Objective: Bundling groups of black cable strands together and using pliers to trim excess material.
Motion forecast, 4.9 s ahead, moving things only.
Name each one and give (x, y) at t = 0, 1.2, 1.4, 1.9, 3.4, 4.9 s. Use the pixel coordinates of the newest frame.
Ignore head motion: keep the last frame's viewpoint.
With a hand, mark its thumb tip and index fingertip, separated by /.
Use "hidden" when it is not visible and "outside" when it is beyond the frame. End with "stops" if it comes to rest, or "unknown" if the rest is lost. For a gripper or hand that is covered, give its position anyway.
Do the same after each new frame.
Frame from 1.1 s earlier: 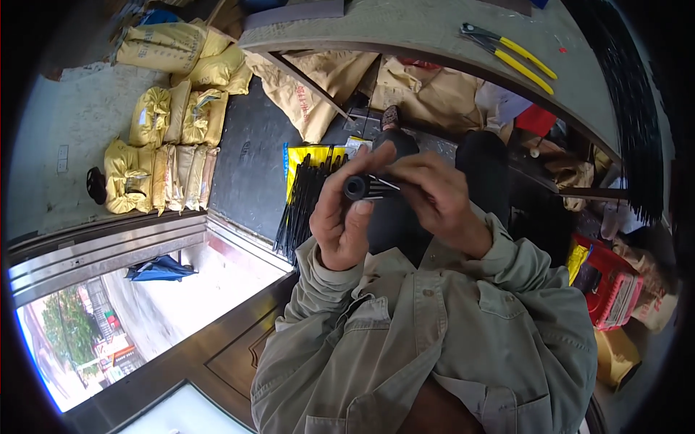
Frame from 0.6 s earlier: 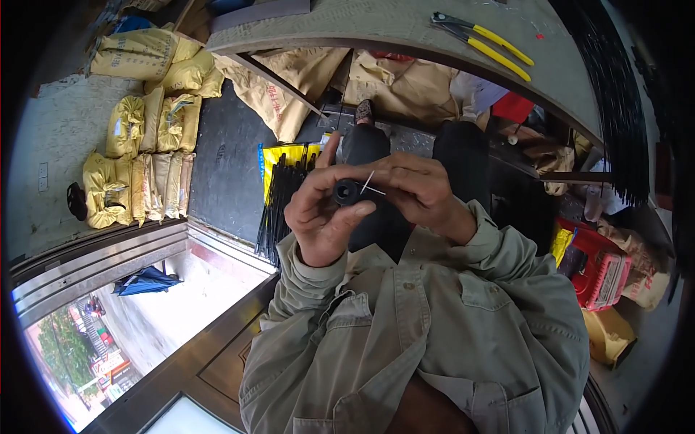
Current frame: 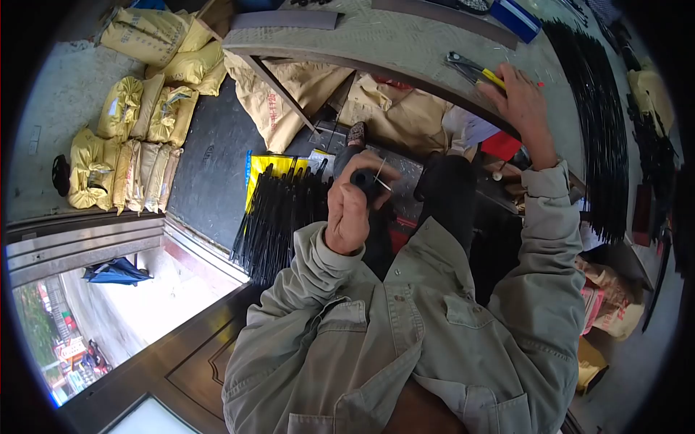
yellow-handled cutting pliers: (489, 76) (424, 189) (422, 195) (441, 228) (495, 0) (503, 163)
bundle of black strands with a round cap: (364, 181) (353, 188) (355, 193) (372, 225) (366, 182) (393, 191)
left hand: (350, 183)/(388, 179) (347, 188)/(372, 172) (353, 194)/(372, 158) (400, 263)/(405, 198) (354, 184)/(383, 164) (376, 196)/(409, 177)
right hand: (486, 83)/(501, 80) (437, 175)/(440, 177) (437, 201)/(447, 194) (463, 228)/(464, 183) (478, 17)/(479, 15) (417, 181)/(423, 179)

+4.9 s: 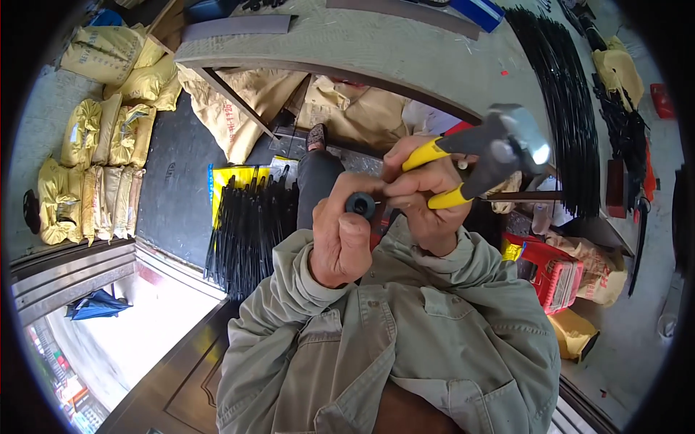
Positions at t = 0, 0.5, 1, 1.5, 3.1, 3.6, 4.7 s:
yellow-handled cutting pliers: (474, 161) (483, 164) (453, 158) (411, 195) (473, 82) (485, 88) (485, 88)
bundle of black strands with a round cap: (361, 206) (349, 206) (338, 207) (320, 210) (191, 244) (249, 222) (276, 213)
right hand: (385, 192)/(391, 187) (391, 209)/(393, 204) (354, 203)/(361, 195) (441, 191)/(428, 176) (481, 106)/(490, 85) (550, 91)/(566, 88) (565, 80)/(574, 90)

